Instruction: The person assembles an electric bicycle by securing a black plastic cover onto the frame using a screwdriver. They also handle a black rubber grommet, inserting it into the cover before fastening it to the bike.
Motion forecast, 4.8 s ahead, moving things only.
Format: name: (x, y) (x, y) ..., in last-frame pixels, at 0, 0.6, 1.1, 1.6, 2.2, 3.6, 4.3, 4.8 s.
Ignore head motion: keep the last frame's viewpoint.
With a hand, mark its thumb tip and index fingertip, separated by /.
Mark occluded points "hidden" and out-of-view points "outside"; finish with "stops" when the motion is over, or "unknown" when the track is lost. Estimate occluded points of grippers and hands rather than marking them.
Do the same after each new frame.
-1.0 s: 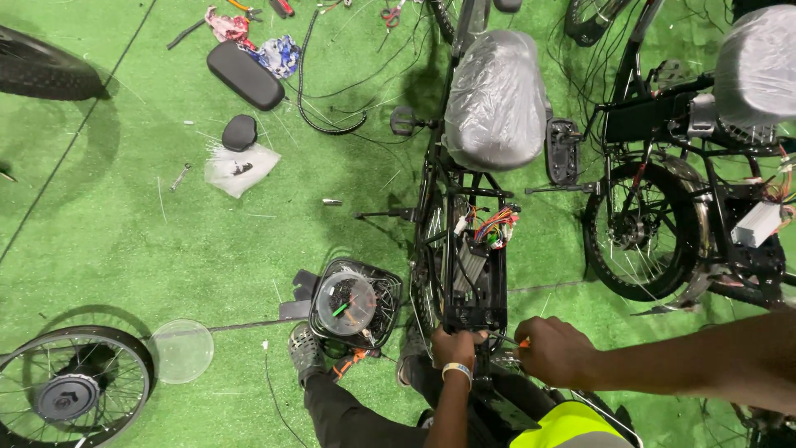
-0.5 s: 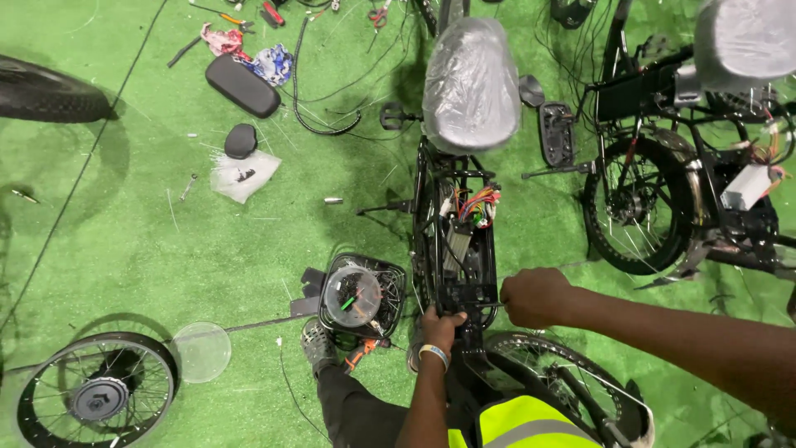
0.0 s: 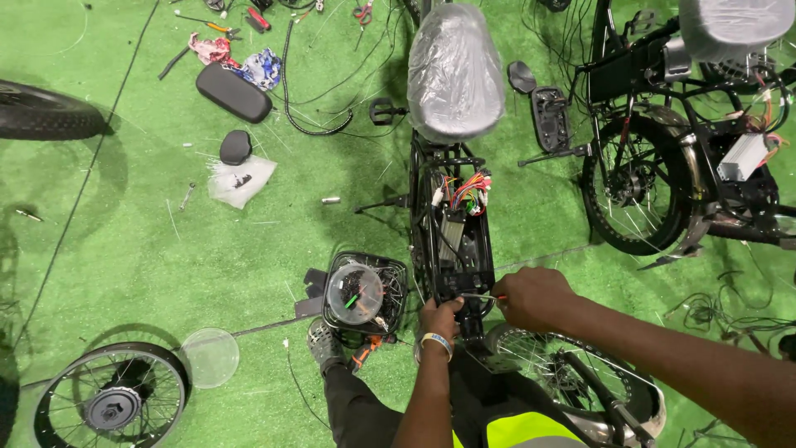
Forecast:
orange-handled screwdriver: (498, 297) (496, 301) (480, 295) (473, 280) (478, 292) (469, 296) (391, 389) (315, 431)
left hand: (462, 299)/(452, 295) (460, 300)/(452, 299) (461, 301)/(453, 301) (458, 298)/(443, 297) (462, 296)/(455, 296) (447, 295)/(433, 293) (349, 322)/(347, 321) (289, 381)/(293, 387)
right hand: (499, 301)/(501, 304) (498, 308)/(499, 309) (502, 306)/(505, 302) (506, 292)/(499, 289) (481, 302)/(491, 300) (473, 296)/(480, 296) (399, 412)/(401, 400) outside

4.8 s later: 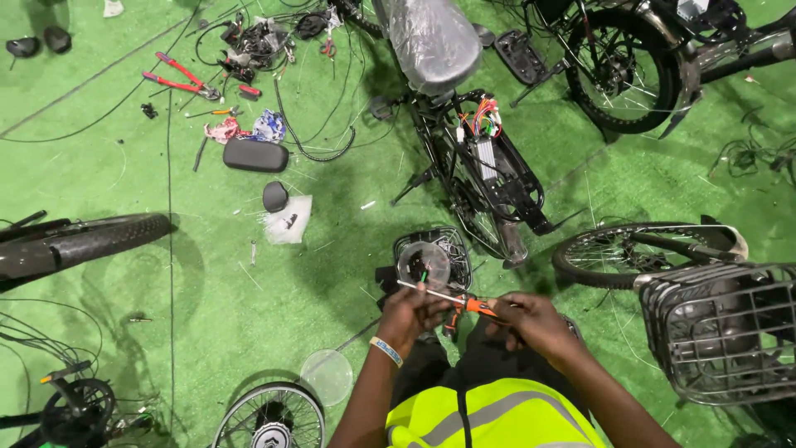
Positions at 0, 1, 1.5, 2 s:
orange-handled screwdriver: (463, 302) (533, 357) (480, 310) (457, 267)
left hand: (426, 284)/(429, 289) (496, 334)/(498, 327) (435, 298)/(437, 294) (390, 267)/(388, 265)
right hand: (490, 303)/(486, 309) (552, 360)/(541, 367) (484, 313)/(483, 319) (460, 274)/(460, 273)

